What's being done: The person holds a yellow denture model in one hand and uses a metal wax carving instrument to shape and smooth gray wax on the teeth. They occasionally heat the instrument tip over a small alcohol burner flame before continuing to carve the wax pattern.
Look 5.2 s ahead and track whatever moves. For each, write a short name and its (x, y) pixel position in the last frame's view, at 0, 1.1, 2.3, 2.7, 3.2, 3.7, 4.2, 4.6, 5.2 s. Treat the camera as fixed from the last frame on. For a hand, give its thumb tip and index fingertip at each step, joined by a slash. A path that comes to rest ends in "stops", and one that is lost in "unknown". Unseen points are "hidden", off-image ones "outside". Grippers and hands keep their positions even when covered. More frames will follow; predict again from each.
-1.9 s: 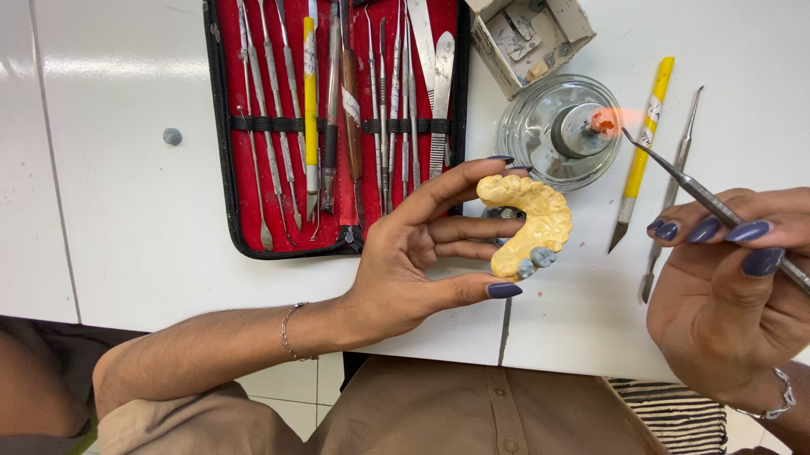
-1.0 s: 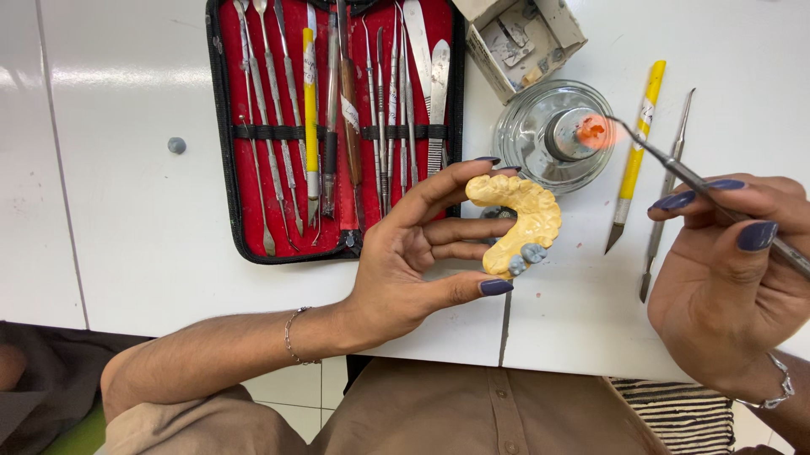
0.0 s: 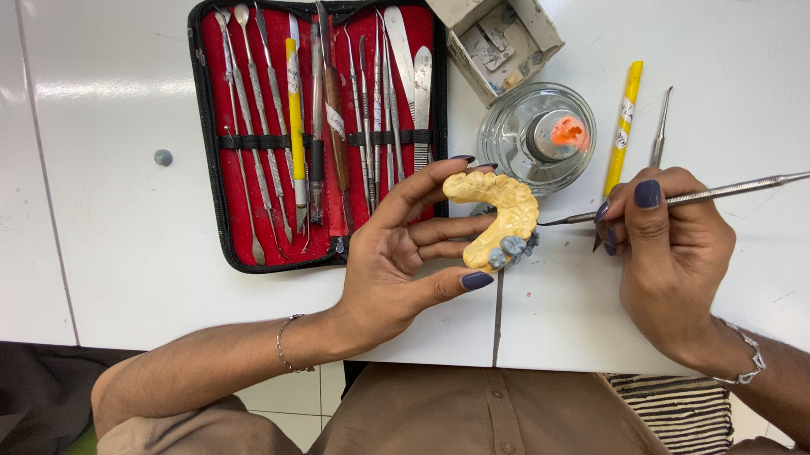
yellow denture model with gray wax teeth: (513, 209) (522, 229) (514, 205) (512, 205) (501, 201) (499, 201) (491, 202) (494, 213) (509, 224)
metal wax carving instrument with curved tip: (683, 200) (715, 329) (739, 337) (741, 338) (722, 329) (723, 328) (699, 317) (727, 313) (749, 320)
left hand: (479, 274)/(457, 159) (474, 306)/(462, 168) (441, 295)/(441, 143) (443, 297)/(444, 139) (436, 295)/(434, 142) (433, 295)/(431, 137) (428, 294)/(427, 149) (432, 298)/(430, 157) (475, 321)/(456, 163)
right hand: (646, 196)/(622, 222) (729, 337)/(706, 302) (749, 337)/(716, 303) (764, 338)/(718, 306) (724, 332)/(693, 295) (734, 326)/(701, 298) (702, 325)/(670, 292) (774, 328)/(720, 292) (674, 327)/(708, 299)

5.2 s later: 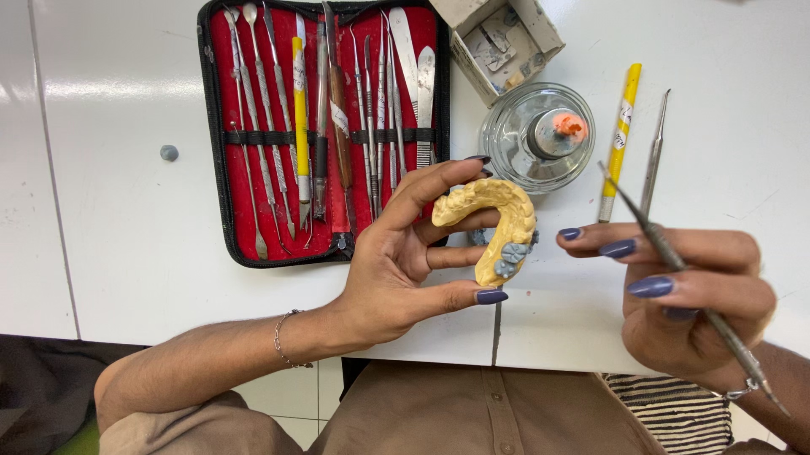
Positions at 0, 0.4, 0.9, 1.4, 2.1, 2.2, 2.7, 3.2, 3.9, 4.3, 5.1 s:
yellow denture model with gray wax teeth: (514, 215) (507, 220) (514, 218) (505, 229) (484, 222) (481, 220) (480, 214) (501, 241) (507, 240) (496, 255) (479, 252)
metal wax carving instrument with curved tip: (690, 286) (643, 303) (647, 289) (636, 294) (652, 299) (647, 295) (614, 276) (651, 253) (674, 245) (715, 231) (684, 229)
left hand: (486, 292)/(472, 166) (497, 297)/(485, 181) (451, 239)/(478, 172) (467, 234)/(482, 207) (451, 218)/(461, 172) (452, 215)/(464, 171) (464, 226)/(463, 190) (470, 238)/(525, 206) (477, 255)/(534, 204) (469, 255)/(528, 229) (458, 243)/(517, 228)
right hand: (638, 294)/(661, 271) (583, 310)/(614, 295) (604, 293)/(628, 282) (588, 293)/(598, 279) (617, 296)/(616, 285) (607, 291)/(603, 278) (558, 296)/(597, 268) (568, 274)/(623, 275) (601, 263)/(665, 244) (695, 235)/(685, 212) (656, 233)/(655, 211)

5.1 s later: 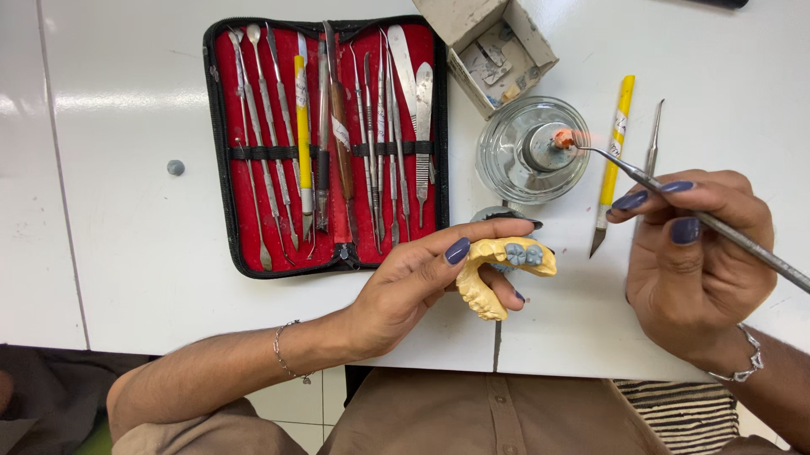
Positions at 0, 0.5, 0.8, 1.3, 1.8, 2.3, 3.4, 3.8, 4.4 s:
yellow denture model with gray wax teeth: (483, 254) (472, 255) (490, 248) (518, 229) (511, 223) (519, 227) (509, 223) (518, 230) (521, 234)
metal wax carving instrument with curved tip: (710, 221) (701, 214) (742, 207) outside outside outside (805, 178) outside outside
left hand: (461, 245)/(524, 227) (451, 252)/(513, 230) (470, 235)/(537, 226) (492, 220)/(524, 176) (481, 214)/(481, 200) (489, 221)/(490, 202) (470, 212)/(506, 195) (487, 226)/(516, 207) (489, 224)/(517, 194)
right hand: (679, 226)/(676, 203) (682, 213)/(684, 193) (742, 200)/(733, 176) outside outside outside (737, 177)/(694, 200) outside outside

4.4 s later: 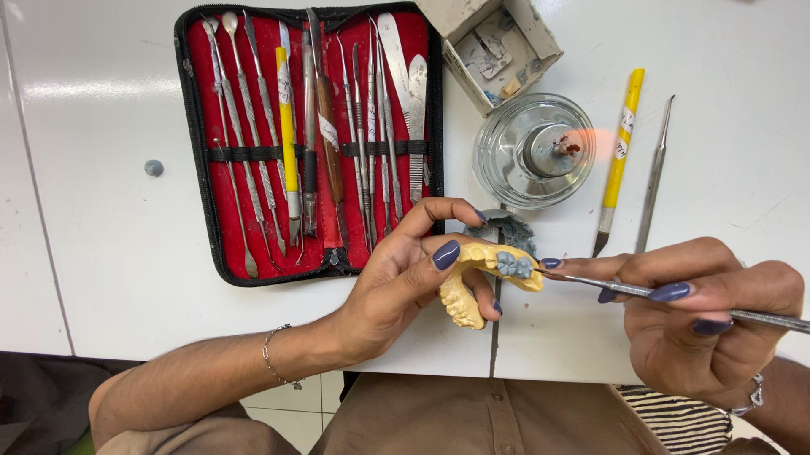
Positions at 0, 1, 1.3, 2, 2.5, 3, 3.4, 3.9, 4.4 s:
metal wax carving instrument with curved tip: (696, 305) (694, 299) (694, 298) (728, 242) (739, 235) (728, 234) (706, 212) (688, 314) (685, 317)
left hand: (445, 251)/(474, 220) (442, 251)/(474, 218) (445, 249)/(472, 218) (432, 230)/(481, 234) (429, 225)/(483, 238) (426, 224)/(481, 237) (426, 223)/(479, 229) (438, 240)/(478, 230) (445, 265)/(482, 227)
right hand: (704, 311)/(680, 279) (702, 299)/(682, 268) (697, 301)/(676, 272) (719, 247)/(702, 218) (714, 234)/(699, 209) (706, 224)/(668, 236) (644, 220)/(620, 227) (691, 318)/(681, 285) (682, 319)/(670, 288)

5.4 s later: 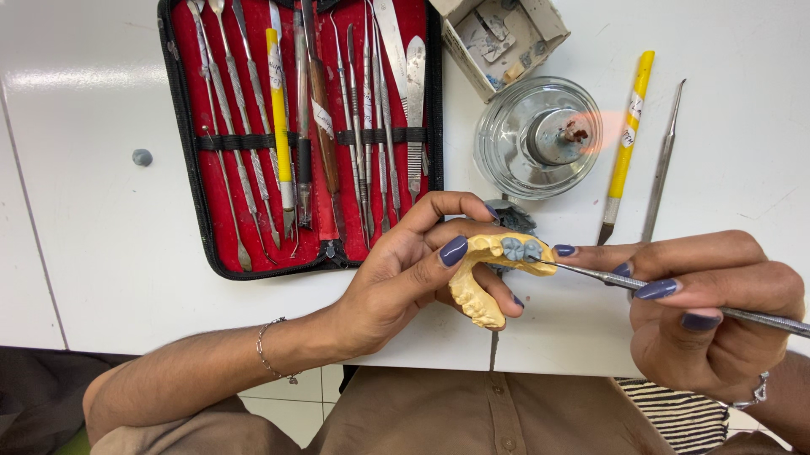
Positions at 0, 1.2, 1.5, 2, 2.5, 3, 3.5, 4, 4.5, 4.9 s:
metal wax carving instrument with curved tip: (694, 301) (707, 230) (712, 227) (702, 233) (688, 227) (687, 229) (724, 267) (704, 250) (692, 305) (693, 323)
left hand: (451, 252)/(487, 217) (453, 240)/(485, 217) (451, 240)/(484, 217) (445, 232)/(475, 204) (446, 235)/(476, 209) (448, 234)/(477, 209) (450, 235)/(480, 210) (452, 236)/(457, 226) (455, 245)/(453, 239) (456, 253)/(456, 240)
right hand: (691, 305)/(679, 276) (687, 234)/(683, 201) (701, 234)/(718, 210) (676, 219)/(674, 222) (645, 217)/(649, 222) (643, 217)/(646, 224) (729, 282)/(726, 241) (696, 261)/(687, 215) (684, 302)/(679, 276) (687, 319)/(679, 293)

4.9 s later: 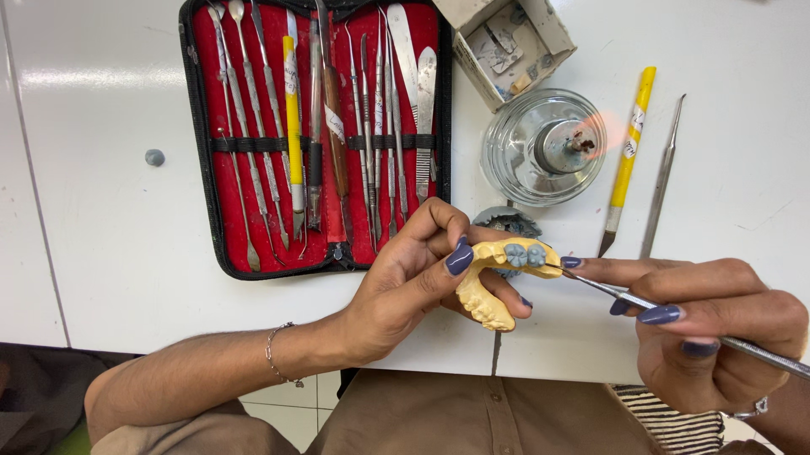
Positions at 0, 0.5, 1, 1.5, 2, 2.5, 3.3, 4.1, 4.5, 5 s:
metal wax carving instrument with curved tip: (695, 327) (693, 329) (691, 326) (691, 325) (687, 330) (689, 331) (688, 334) (690, 330) (738, 260) (714, 244)
left hand: (456, 259)/(456, 246) (459, 257)/(462, 243) (460, 256)/(463, 243) (460, 257)/(462, 243) (461, 259)/(460, 244) (460, 257)/(460, 243) (459, 256)/(462, 244) (457, 260)/(460, 245) (448, 258)/(469, 226) (458, 245)/(502, 222)
right hand: (690, 323)/(680, 297) (683, 323)/(677, 296) (676, 325)/(674, 294) (676, 322)/(676, 292) (668, 328)/(668, 296) (676, 324)/(674, 291) (679, 327)/(672, 305) (676, 322)/(678, 296) (732, 274)/(720, 242) (692, 251)/(690, 211)

